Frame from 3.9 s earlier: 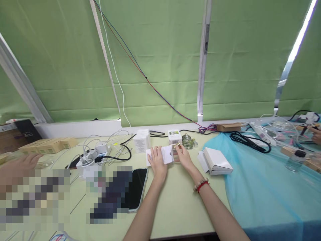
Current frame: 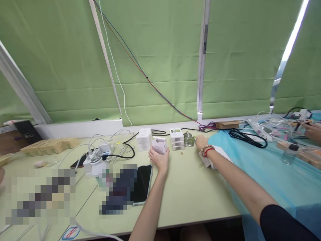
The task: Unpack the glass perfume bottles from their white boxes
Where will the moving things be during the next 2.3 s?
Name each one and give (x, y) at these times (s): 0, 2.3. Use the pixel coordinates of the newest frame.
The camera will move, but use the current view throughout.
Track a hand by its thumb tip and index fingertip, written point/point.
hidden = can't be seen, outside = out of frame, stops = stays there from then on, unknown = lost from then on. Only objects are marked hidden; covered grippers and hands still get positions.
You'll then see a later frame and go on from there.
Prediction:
right hand: (193, 142)/(195, 140) (189, 147)/(188, 144)

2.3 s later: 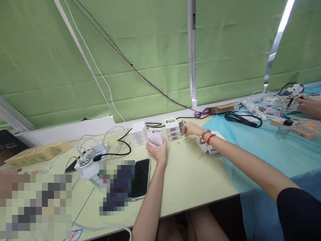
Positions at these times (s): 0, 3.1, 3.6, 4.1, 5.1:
white perfume box with picture label: (155, 137) (156, 137) (155, 137) (156, 138) (169, 141)
left hand: (163, 140)/(148, 138) (163, 140)/(148, 138) (163, 140)/(148, 138) (163, 140)/(148, 138) (172, 143)/(167, 134)

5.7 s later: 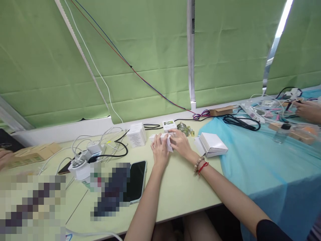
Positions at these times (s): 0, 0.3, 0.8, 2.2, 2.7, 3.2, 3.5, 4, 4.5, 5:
white perfume box with picture label: (162, 143) (161, 141) (160, 143) (155, 143) stops
greenish glass perfume bottle: hidden hidden (171, 138) (184, 136) stops
left hand: (167, 145)/(167, 135) (163, 145)/(163, 134) (167, 146)/(165, 135) (162, 146)/(160, 135) stops
right hand: (170, 141)/(167, 140) (170, 138)/(168, 138) (172, 139)/(170, 140) (181, 143)/(185, 133) (189, 140)/(188, 132) (187, 141)/(186, 139) stops

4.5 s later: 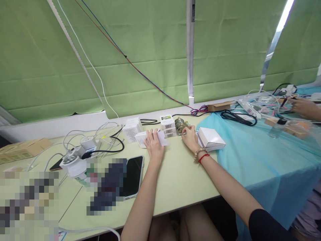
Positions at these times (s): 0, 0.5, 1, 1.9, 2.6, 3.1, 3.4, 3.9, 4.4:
white perfume box with picture label: (152, 139) (151, 139) (154, 137) (150, 136) (154, 136) (164, 141) (168, 131) (164, 131) (164, 112)
white cardboard box insert: hidden hidden hidden (169, 126) (190, 106) (211, 135) stops
left hand: (160, 140)/(157, 130) (160, 141)/(157, 130) (161, 139)/(154, 129) (157, 140)/(152, 128) (161, 137)/(147, 129) (148, 133)/(154, 133) (154, 131)/(160, 129) (154, 132)/(163, 129) (148, 139)/(153, 138)
right hand: (184, 135)/(182, 133) (183, 137)/(180, 134) (177, 130)/(177, 127) (181, 121)/(179, 121) (200, 97)/(200, 98) (204, 119)/(205, 123) (185, 133)/(180, 120) (182, 134)/(170, 136) (172, 118)/(164, 114)

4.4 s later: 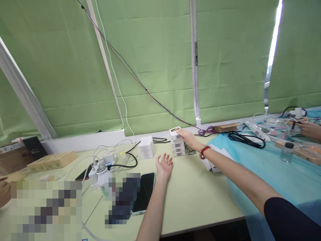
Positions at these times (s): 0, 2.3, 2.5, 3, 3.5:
white perfume box: (146, 141) (163, 154) (173, 154) (175, 154) (175, 155)
left hand: (162, 155)/(165, 154) (182, 158)/(183, 157) (189, 168)/(188, 168) (179, 160)/(170, 156) (180, 158)/(172, 149)
right hand: (183, 137)/(175, 133) (163, 155)/(164, 154) (172, 152)/(172, 148) (178, 156)/(177, 150) (178, 156)/(175, 153)

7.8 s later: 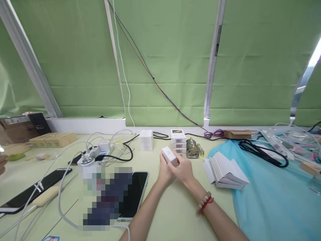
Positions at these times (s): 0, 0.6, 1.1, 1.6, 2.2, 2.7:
right hand: (170, 160)/(171, 149) (170, 163)/(165, 159) (173, 166)/(170, 161) (172, 162)/(170, 159) (174, 158)/(169, 149) (171, 159)/(173, 158)

